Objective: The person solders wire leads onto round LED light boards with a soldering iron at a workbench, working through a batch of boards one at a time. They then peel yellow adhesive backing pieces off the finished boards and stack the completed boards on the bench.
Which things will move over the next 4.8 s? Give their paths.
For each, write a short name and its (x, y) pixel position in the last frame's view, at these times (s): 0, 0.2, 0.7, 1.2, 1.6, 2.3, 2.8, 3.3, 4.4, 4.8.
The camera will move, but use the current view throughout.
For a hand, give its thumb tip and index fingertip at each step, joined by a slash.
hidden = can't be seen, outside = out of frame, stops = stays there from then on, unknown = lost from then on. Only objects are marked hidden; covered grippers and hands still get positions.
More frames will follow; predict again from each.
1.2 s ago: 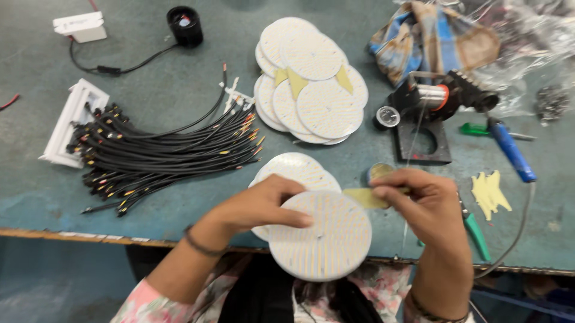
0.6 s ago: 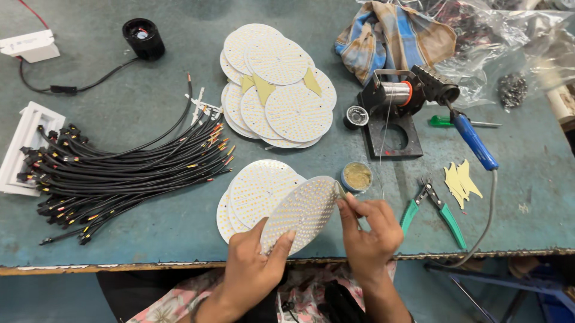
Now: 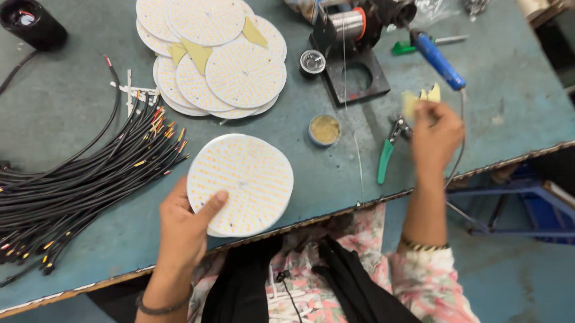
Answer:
round white LED board: (239, 186) (229, 180) (260, 171) stops
round white LED board: (245, 74) (245, 74) (245, 74) (263, 80) (253, 128) (265, 218) (293, 240) hidden hidden (269, 199)
round white LED board: (207, 15) (207, 15) (207, 15) (212, 26) (178, 41) (219, 161) (225, 189) (205, 182) (285, 221) (252, 115)
yellow backing piece: (411, 106) (432, 105) (430, 110) (430, 110) (430, 110) hidden hidden hidden hidden hidden
triangular yellow backing piece: hidden hidden hidden hidden hidden (286, 161) (308, 210) (318, 216) (302, 192) (326, 164)
long yellow backing strip: (197, 55) (197, 55) (197, 55) (211, 68) (180, 116) (206, 196) (220, 241) hidden hidden (211, 176)
left hand: (224, 198)/(219, 177) (220, 188)/(201, 157) (242, 184)/(205, 161) (220, 170)/(205, 157) (192, 153)/(183, 125) (219, 197)/(214, 180) (214, 212)/(212, 184) (246, 192)/(247, 174) (245, 200)/(243, 180) (240, 189)/(232, 171)
right hand: (419, 107)/(423, 107) (437, 104)/(442, 94) (270, 78)/(280, 48) (278, 88)/(297, 18) (292, 126)/(287, 93) (290, 164)/(303, 164) (306, 214)/(311, 214) (301, 224)/(310, 221) (293, 176)/(291, 182) (328, 162)/(333, 157)

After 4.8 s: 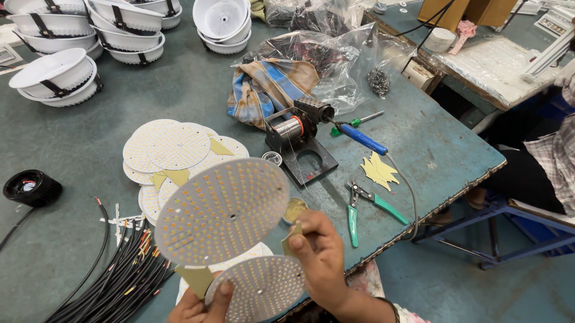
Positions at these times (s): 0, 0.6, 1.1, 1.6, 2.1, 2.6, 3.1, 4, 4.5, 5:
round white LED board: (258, 289) (266, 292) (263, 296) (254, 313) (163, 249) (234, 257) (232, 263) (223, 268) (229, 301) (180, 304)
round white LED board: (223, 212) (254, 223) (235, 205) (290, 234) (284, 215) (271, 321) (276, 316) (287, 297) outside (340, 267)
triangular yellow backing piece: (291, 240) (300, 251) (344, 188) (346, 179) stops
long yellow backing strip: (195, 280) (214, 286) (206, 267) (231, 266) (226, 186) (296, 279) (295, 268) (291, 260) hidden hidden
left hand: (226, 286)/(216, 269) (240, 289)/(234, 279) (233, 282)/(232, 268) (241, 295)/(244, 279) (192, 277)/(165, 234) (227, 293)/(228, 278) (220, 286)/(218, 275) (208, 288)/(204, 264) (209, 306)/(214, 271) (166, 314)/(161, 281)
right hand: (296, 237)/(300, 231) (301, 234)/(294, 230) (351, 185)/(354, 187) (328, 241)/(316, 207) (301, 227)/(298, 201) (283, 260)/(276, 254) (290, 255)/(294, 258) (290, 269)/(300, 267) (287, 317)/(292, 304) (343, 249)/(348, 244)

